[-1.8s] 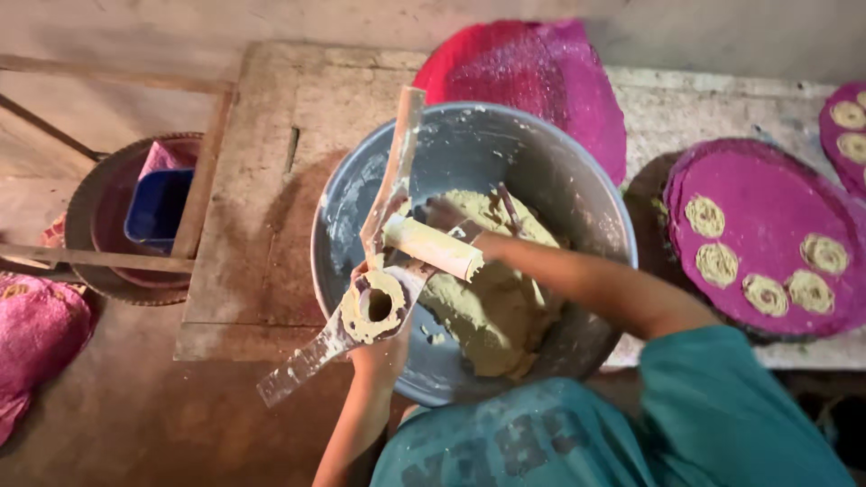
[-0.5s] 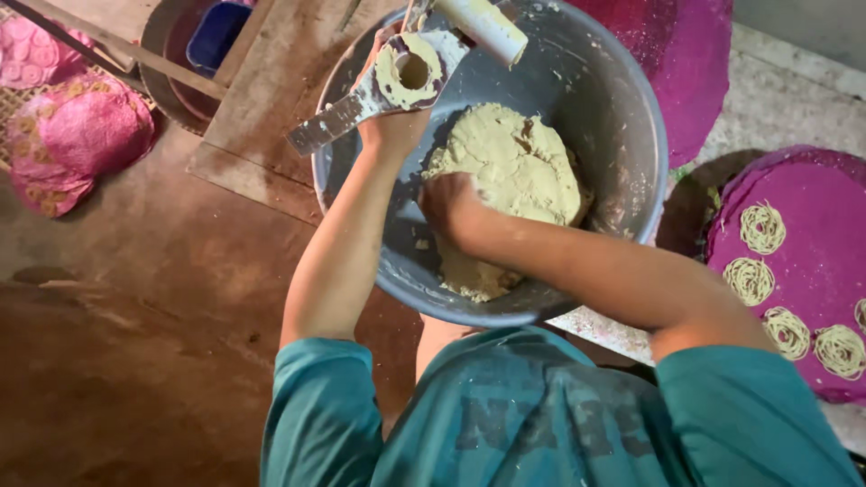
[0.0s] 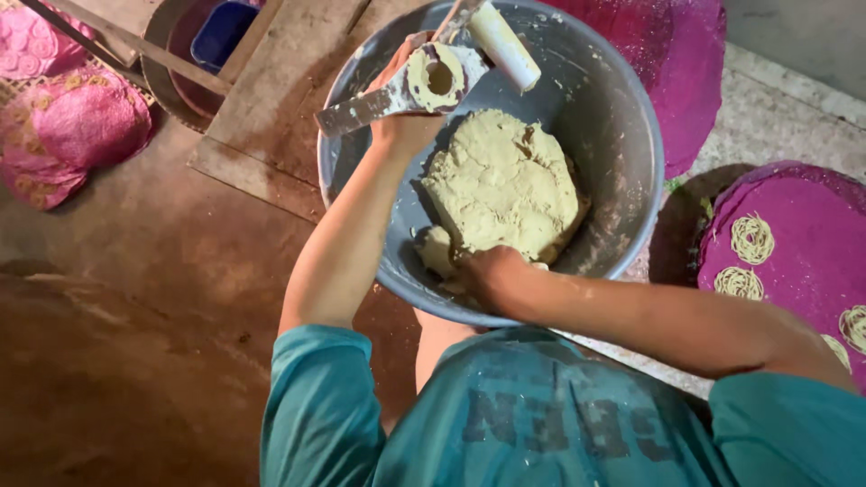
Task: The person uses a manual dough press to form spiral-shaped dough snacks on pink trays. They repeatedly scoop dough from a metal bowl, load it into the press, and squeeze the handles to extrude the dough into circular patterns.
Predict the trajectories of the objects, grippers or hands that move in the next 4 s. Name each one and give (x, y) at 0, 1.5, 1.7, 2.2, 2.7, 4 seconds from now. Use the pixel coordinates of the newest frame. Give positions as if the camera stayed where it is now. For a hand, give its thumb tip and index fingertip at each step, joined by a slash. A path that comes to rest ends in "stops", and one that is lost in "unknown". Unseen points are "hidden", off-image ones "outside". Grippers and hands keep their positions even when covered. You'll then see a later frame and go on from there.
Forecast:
dough press barrel with handles: (436, 78) (511, 103) (488, 97) (469, 110) (489, 111) (503, 124)
wooden press plunger: (480, 20) (595, 61) (555, 47) (546, 56) (564, 56) (575, 83)
thin dough spatula: hidden hidden (696, 128) (643, 150) (653, 134) (611, 161)
small lump of dough: (437, 250) (524, 75) (499, 73) (491, 85) (517, 84) (520, 124)
left hand: (455, 78)/(437, 41) (523, 146)/(518, 121) (498, 120)/(508, 102) (484, 137)/(492, 74) (490, 93)/(512, 37) (506, 150)/(533, 85)
right hand: (477, 281)/(480, 275) (615, 117)/(597, 90) (642, 125)/(620, 104) (651, 173)/(627, 149) (645, 152)/(640, 131) (555, 157)/(547, 147)

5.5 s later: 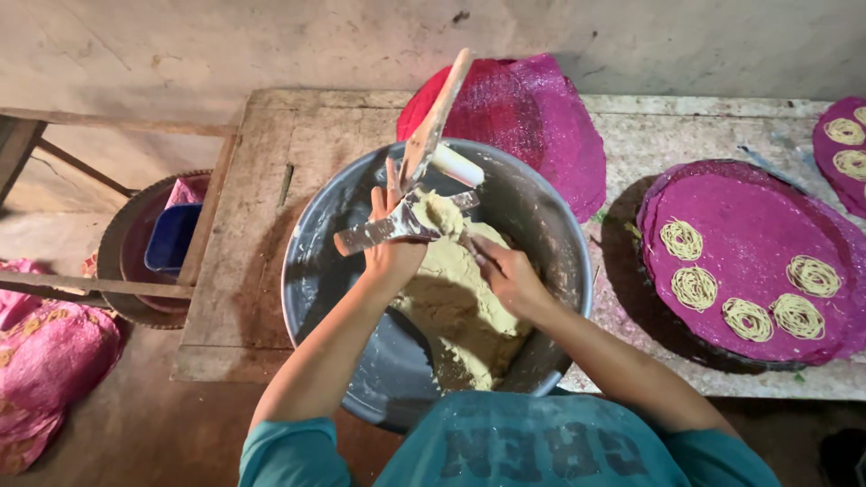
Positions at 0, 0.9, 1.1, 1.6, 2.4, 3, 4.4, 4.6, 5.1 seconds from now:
dough press barrel with handles: (426, 219) (739, 299) (810, 291) outside (826, 286) (850, 277) outside outside (857, 263)
wooden press plunger: (426, 152) outside outside outside (854, 273) outside outside outside outside
thin dough spatula: (484, 257) hidden hidden (525, 318) stops
left hand: (430, 222)/(402, 161) (772, 333)/(781, 290) (820, 319)/(820, 285) outside (739, 208)/(760, 210) (757, 198)/(774, 202) (760, 271)/(768, 249) (774, 292)/(793, 283) (777, 176)/(820, 174)
right hand: (479, 260)/(468, 235) outside outside outside outside outside outside outside outside

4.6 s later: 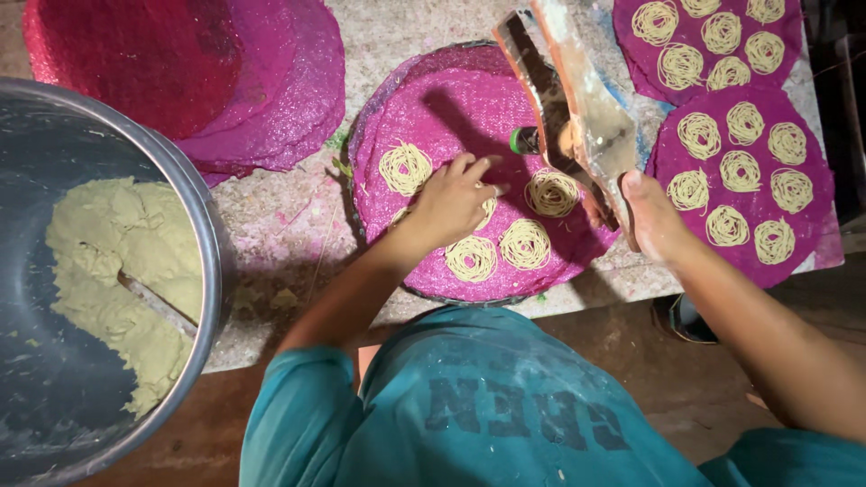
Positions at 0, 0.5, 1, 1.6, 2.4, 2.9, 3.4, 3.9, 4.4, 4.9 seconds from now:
dough press barrel with handles: (562, 142) (508, 172) (480, 143) (496, 119) (504, 115) (547, 96) (536, 124) (535, 126) (547, 121) (566, 112)
wooden press plunger: (602, 129) (533, 150) (495, 121) (510, 99) (519, 97) (570, 80) (548, 107) (549, 111) (559, 106) (583, 97)
left hand: (472, 203)/(494, 187) (392, 66)/(454, 56) (372, 57)/(399, 75) (380, 33)/(411, 49) (433, 91)/(441, 83) (446, 116)/(452, 88) (468, 23)/(476, 50) (463, 33)/(466, 58) (476, 27)/(478, 50) (502, 68)/(525, 77)
right hand: (635, 174)/(591, 203) (578, 172)/(552, 216) (531, 134)/(544, 180) (541, 108)/(558, 149) (552, 113)/(561, 152) (599, 104)/(583, 149) (586, 120)/(589, 159) (583, 120)/(594, 167) (597, 117)/(606, 156) (616, 109)/(612, 135)

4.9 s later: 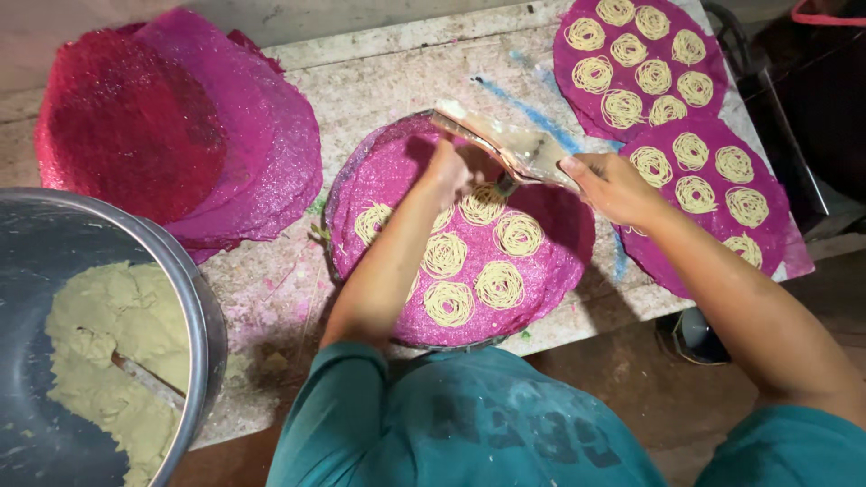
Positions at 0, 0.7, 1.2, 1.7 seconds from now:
dough press barrel with handles: (521, 166) (562, 130) (441, 314) (150, 469)
wooden press plunger: (534, 152) (584, 117) (457, 319) outside
left hand: (457, 132)/(482, 135) (463, 193)/(483, 164) (439, 247)/(446, 187) (17, 441)/(38, 376)
right hand: (565, 161)/(569, 182) (615, 147)/(600, 178) (525, 366)/(538, 291) outside

